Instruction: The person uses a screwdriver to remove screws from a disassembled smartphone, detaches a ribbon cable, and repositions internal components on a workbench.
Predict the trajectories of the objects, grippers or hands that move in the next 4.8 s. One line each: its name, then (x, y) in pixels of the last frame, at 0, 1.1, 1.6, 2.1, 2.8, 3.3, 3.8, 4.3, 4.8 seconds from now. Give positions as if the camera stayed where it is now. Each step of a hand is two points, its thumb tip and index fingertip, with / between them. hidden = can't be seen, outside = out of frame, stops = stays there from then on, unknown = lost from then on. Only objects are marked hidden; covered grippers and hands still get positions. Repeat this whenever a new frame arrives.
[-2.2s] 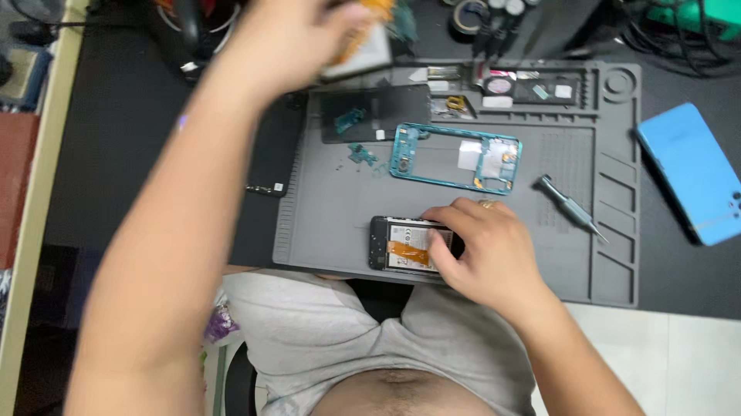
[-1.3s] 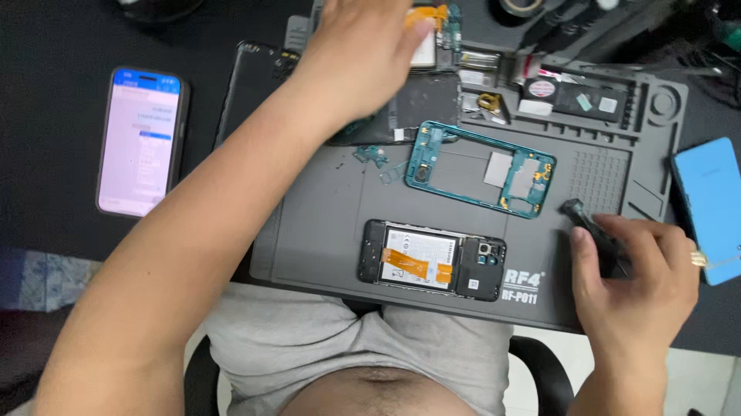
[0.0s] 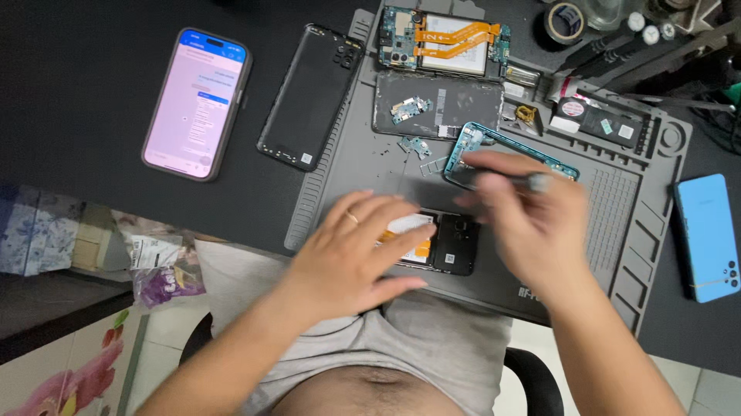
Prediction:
grey precision screwdriver: (500, 181) (483, 254) (447, 264) (448, 264) (474, 266) (473, 266) (505, 272) (491, 291) (477, 290)
left hand: (425, 277)/(430, 232) (403, 257)/(400, 230) (347, 221)/(377, 224) (375, 228)/(394, 227) (415, 247)/(408, 245) (410, 244)/(409, 244) (433, 273)/(415, 240) (433, 296)/(429, 235) (431, 291)/(429, 235)
right hand: (483, 177)/(466, 167) (496, 259)/(473, 241) (444, 260)/(434, 245) (446, 261)/(435, 245) (476, 270)/(460, 250) (473, 269)/(456, 250) (510, 270)/(496, 255) (491, 295)/(479, 274) (466, 291)/(461, 273)

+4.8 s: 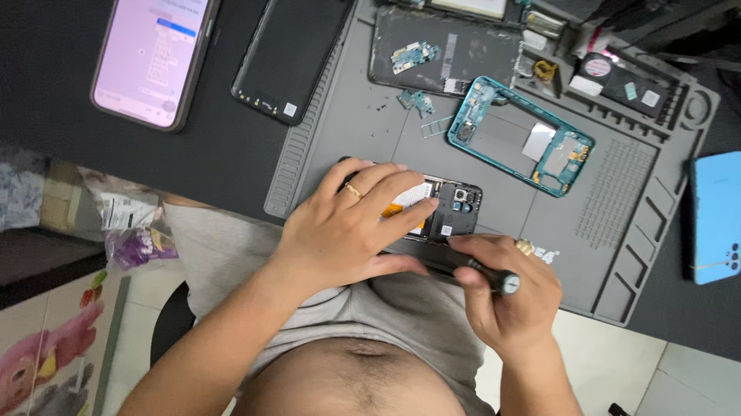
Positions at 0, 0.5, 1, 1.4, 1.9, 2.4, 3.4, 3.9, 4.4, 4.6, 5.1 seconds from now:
grey precision screwdriver: (477, 267) (475, 237) (516, 252) (545, 263) (577, 275) (527, 259) (476, 286) (463, 293) (463, 249) (467, 245) (560, 176)
opened black phone with exposed battery and one orange ribbon cable: (410, 203) (424, 203) (422, 197) (425, 199) (417, 204) (412, 205) stops
left hand: (425, 264)/(427, 204) (431, 279)/(447, 218) (412, 255)/(423, 205) (419, 264)/(424, 216) (453, 280)/(479, 224) (456, 278)/(478, 220) (460, 274)/(472, 223) (462, 270)/(474, 222) (461, 273)/(471, 223) stops
right hand: (465, 267)/(460, 246) (465, 261)/(461, 245) (440, 245)/(429, 244) (446, 264)/(452, 256) (573, 269)/(583, 271) (514, 251)/(525, 254) (504, 277)/(479, 245) (480, 269)/(471, 241) (482, 253)/(478, 203) (482, 248)/(477, 200) (552, 161)/(502, 152)

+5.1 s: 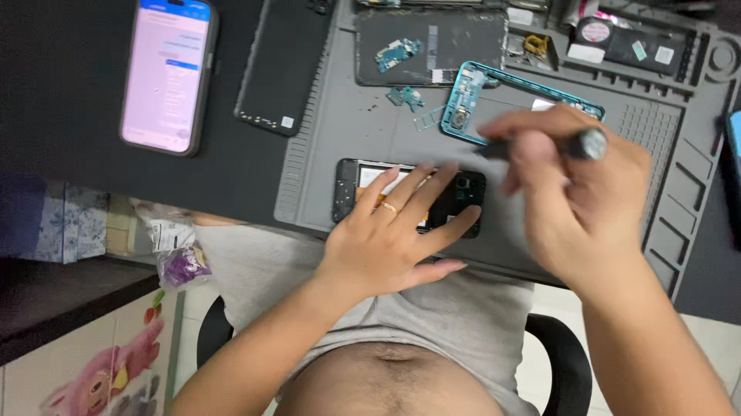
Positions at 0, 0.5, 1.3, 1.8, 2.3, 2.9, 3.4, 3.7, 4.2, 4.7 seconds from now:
grey precision screwdriver: (538, 148) (402, 97) (399, 142) (394, 148) (392, 153) (623, 176) (553, 207) (544, 209) (509, 205) (487, 204)
opened black phone with exposed battery and one orange ribbon cable: (409, 198) (385, 200) (383, 201) (382, 200) (381, 205) (389, 199) (394, 196) (397, 195) (398, 203) (396, 209)
left hand: (469, 265)/(473, 209) (333, 171)/(332, 158) (352, 173)/(337, 156) (344, 166)/(338, 171) (344, 167)/(336, 172) (345, 174)/(336, 157) (334, 164)/(336, 154) (334, 161)/(337, 153) (331, 169)/(337, 162) (348, 192)/(350, 169)
right hand: (523, 134)/(482, 132) (389, 94)/(384, 90) (395, 134)/(378, 142) (392, 139)/(375, 150) (385, 149)/(371, 150) (633, 168)/(591, 164) (562, 205)/(534, 195) (547, 209)/(523, 196) (503, 218)/(528, 191) (486, 200)/(543, 200)

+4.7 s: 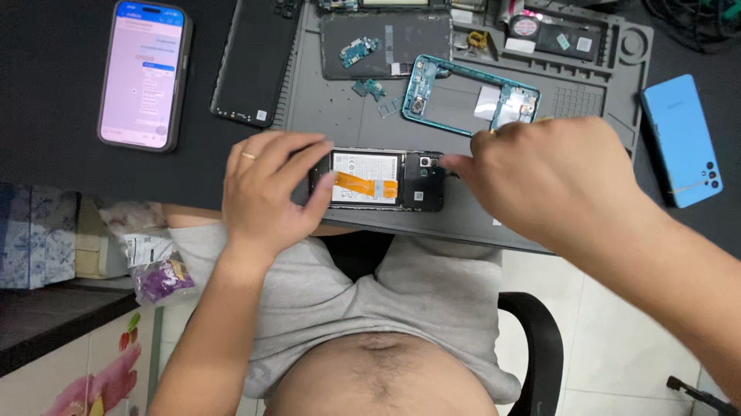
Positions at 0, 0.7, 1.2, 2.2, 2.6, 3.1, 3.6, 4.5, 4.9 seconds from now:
grey precision screwdriver: (454, 171) (405, 71) (386, 72) (366, 106) (357, 113) (362, 110) (361, 111) (358, 116) (367, 107)
opened black phone with exposed battery and one orange ribbon cable: (374, 179) (370, 174) (352, 171) (352, 171) (352, 171) (352, 171) (355, 172) stops
left hand: (329, 168)/(330, 147) (336, 168)/(335, 148) (292, 146)/(301, 138) (283, 130)/(293, 121) (202, 139)/(220, 119) (274, 133)/(286, 123) (320, 156)/(314, 143) (319, 152)/(311, 154) (161, 148)/(226, 133)
right hand: (452, 167)/(501, 163) (382, 78)/(390, 69) (372, 75)/(376, 67) (353, 111)/(356, 109) (343, 121)/(347, 120) (346, 120)/(349, 119) (346, 119)/(348, 116) (342, 126)/(345, 121) (349, 115)/(352, 115)

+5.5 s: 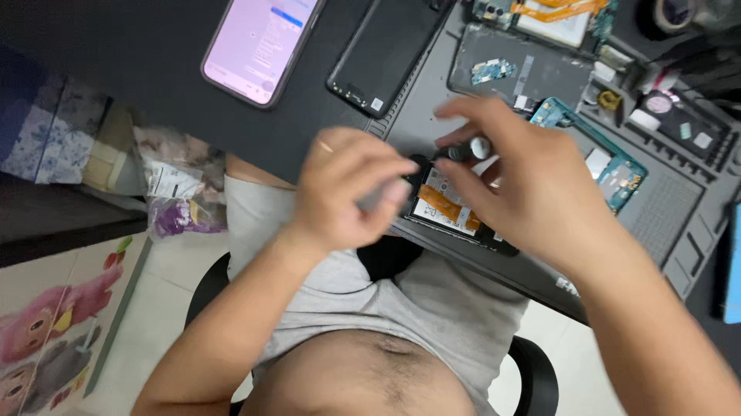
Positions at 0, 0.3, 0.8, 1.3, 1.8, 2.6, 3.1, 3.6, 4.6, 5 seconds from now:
grey precision screwdriver: (461, 151) (445, 151) (427, 158) (632, 117) (569, 125) (511, 153) (510, 135) (522, 132) (489, 174) (508, 182)
left hand: (401, 184)/(409, 172) (429, 243)/(438, 204) (426, 244)/(428, 199) (409, 191)/(413, 190) (411, 162)/(412, 162) (433, 178)/(433, 150) (421, 153)/(421, 141) (421, 153)/(420, 142) (429, 182)/(419, 177) (416, 157)/(425, 149)
right hand: (447, 168)/(440, 127) (419, 164)/(484, 144) (427, 166)/(465, 152) (621, 104)/(624, 110) (545, 124)/(546, 118) (496, 155)/(485, 148) (493, 138)/(491, 126) (502, 135)/(500, 125) (473, 181)/(464, 167) (485, 185)/(476, 183)

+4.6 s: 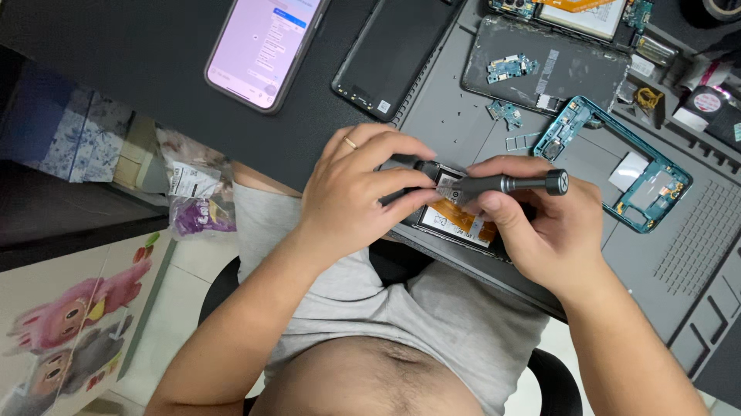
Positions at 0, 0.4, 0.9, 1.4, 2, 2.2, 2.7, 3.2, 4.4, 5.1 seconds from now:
grey precision screwdriver: (505, 185) (526, 194) (491, 208) (499, 206) (509, 204) (508, 209) (503, 211) (502, 212) (520, 199) (519, 195)
left hand: (439, 191)/(428, 185) (424, 165)/(434, 157) (420, 170)/(434, 166) (442, 237)/(434, 207) (435, 211)/(434, 211) (437, 211)/(433, 209) (437, 207)/(435, 204) (436, 204)/(435, 200) (379, 52)/outside (248, 157)/(191, 49)
right hand: (487, 192)/(478, 175) (500, 197)/(491, 193) (463, 218)/(461, 211) (476, 210)/(468, 201) (489, 208)/(482, 194) (484, 219)/(479, 196) (479, 219)/(477, 197) (478, 219)/(478, 195) (491, 208)/(491, 189) (494, 198)/(493, 184)

